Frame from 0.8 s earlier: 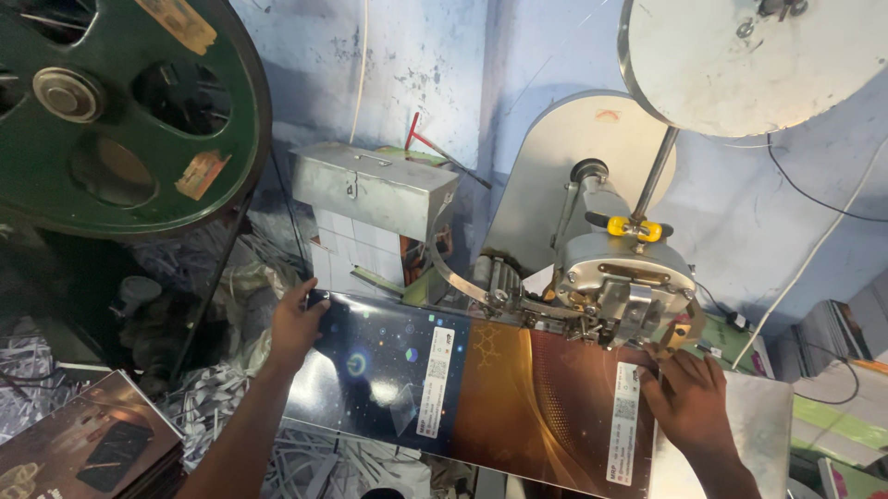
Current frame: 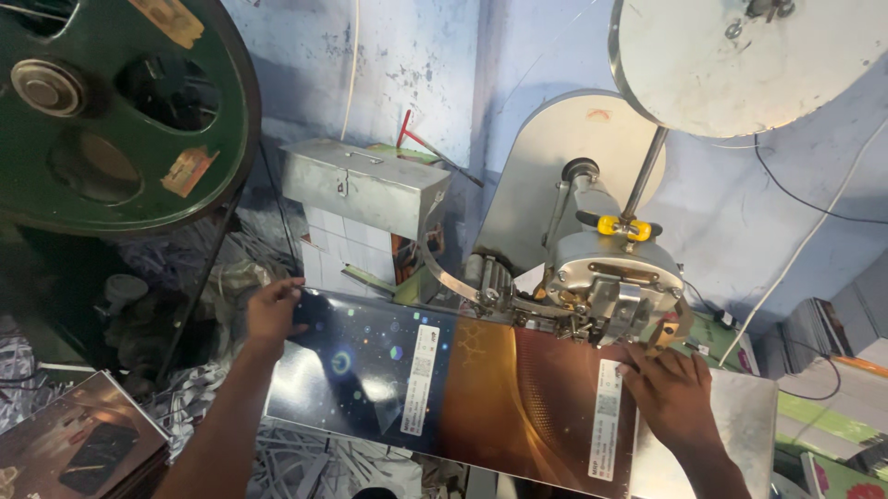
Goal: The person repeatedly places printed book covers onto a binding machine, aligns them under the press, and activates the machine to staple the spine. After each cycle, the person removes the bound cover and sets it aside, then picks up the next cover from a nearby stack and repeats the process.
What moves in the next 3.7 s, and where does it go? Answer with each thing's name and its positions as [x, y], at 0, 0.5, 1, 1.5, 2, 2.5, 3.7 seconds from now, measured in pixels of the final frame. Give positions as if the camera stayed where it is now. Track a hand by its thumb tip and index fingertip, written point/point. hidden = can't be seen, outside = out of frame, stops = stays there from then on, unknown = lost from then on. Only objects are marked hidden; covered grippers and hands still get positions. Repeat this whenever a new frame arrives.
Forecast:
long blue and brown printed book cover with pages: [448, 388] [442, 388] [444, 388] [477, 394] [495, 396] [508, 397] [551, 405]
left hand: [299, 292]/[303, 282] [294, 294]/[298, 283] [296, 295]/[299, 281] [323, 297]/[328, 288] [337, 301]/[342, 289] [344, 306]/[338, 292] [377, 322]/[386, 307]
right hand: [625, 377]/[631, 344] [620, 376]/[625, 344] [623, 377]/[628, 344] [663, 386]/[669, 352] [681, 386]/[688, 351] [675, 378]/[689, 351] [647, 377]/[661, 348]

